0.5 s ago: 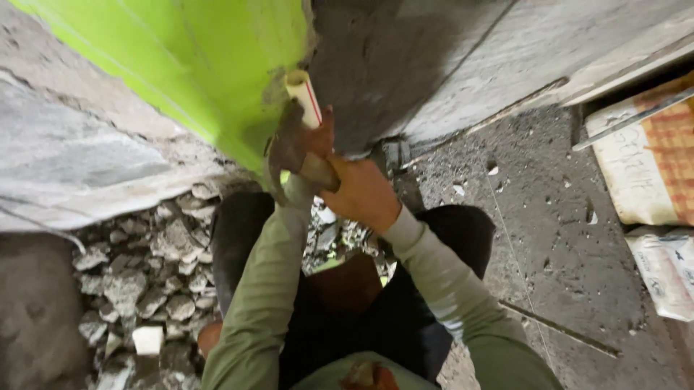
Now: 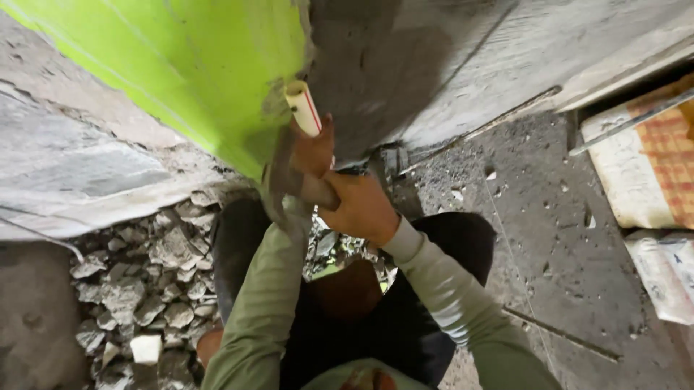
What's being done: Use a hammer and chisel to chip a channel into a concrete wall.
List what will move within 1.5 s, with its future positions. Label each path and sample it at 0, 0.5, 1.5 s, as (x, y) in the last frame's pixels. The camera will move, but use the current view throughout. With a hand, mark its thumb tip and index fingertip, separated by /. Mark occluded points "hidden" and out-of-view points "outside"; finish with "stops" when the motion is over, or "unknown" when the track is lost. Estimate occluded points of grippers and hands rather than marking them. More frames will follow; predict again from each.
claw hammer with wooden handle: (296, 183) (300, 211) (324, 178)
left hand: (323, 113)/(308, 125) (329, 103)/(316, 108) (325, 124)/(319, 132)
right hand: (324, 214)/(325, 189) (327, 218)/(329, 199) (338, 210)/(334, 187)

